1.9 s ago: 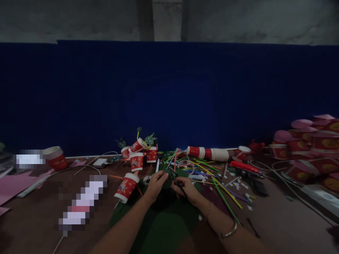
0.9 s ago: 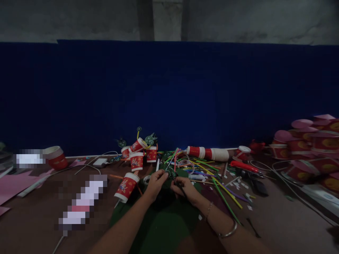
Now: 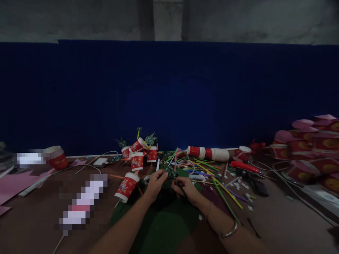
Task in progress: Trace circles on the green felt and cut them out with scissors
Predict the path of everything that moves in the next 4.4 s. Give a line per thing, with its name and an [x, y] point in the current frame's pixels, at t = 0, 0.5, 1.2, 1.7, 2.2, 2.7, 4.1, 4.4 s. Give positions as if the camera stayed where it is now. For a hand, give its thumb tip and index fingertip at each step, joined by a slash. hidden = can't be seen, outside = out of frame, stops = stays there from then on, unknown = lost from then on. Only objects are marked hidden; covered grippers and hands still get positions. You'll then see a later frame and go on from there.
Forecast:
black scissors: [179, 184] [178, 184] [178, 184] [178, 184] [178, 184] [178, 184] [177, 184] [187, 173]
right hand: [170, 187]/[173, 188] [170, 187]/[173, 188] [170, 187]/[174, 188] [170, 187]/[173, 189] [170, 187]/[174, 189] [170, 187]/[173, 188] [169, 189]/[173, 190] [181, 172]/[182, 172]

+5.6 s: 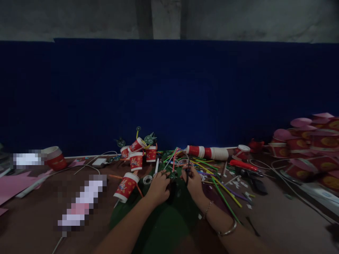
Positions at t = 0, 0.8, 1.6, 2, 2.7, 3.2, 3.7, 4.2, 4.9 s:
black scissors: [188, 171] [187, 171] [181, 176] [176, 180] stops
small green felt piece: [173, 181] [171, 181] [166, 178] stops
left hand: [168, 187]/[174, 183] [166, 175]/[171, 173] [167, 171]/[163, 174] [169, 172]/[165, 173] [171, 173]/[166, 176] [171, 173]/[166, 176] [170, 173]/[165, 177] [169, 172]/[167, 176] [168, 173]/[167, 174]
right hand: [182, 170]/[183, 169] [180, 172]/[182, 169] [175, 179]/[175, 174] [171, 185]/[171, 182] [171, 184]/[172, 184] [171, 183]/[173, 184] [171, 183]/[174, 185] stops

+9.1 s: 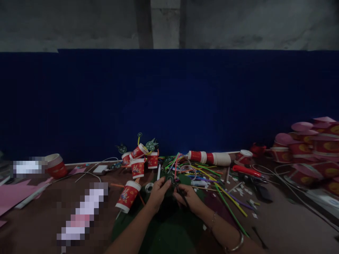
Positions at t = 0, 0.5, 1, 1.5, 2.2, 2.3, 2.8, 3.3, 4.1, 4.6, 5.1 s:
left hand: [172, 181]/[172, 183] [172, 182]/[172, 184] [172, 181]/[172, 188] stops

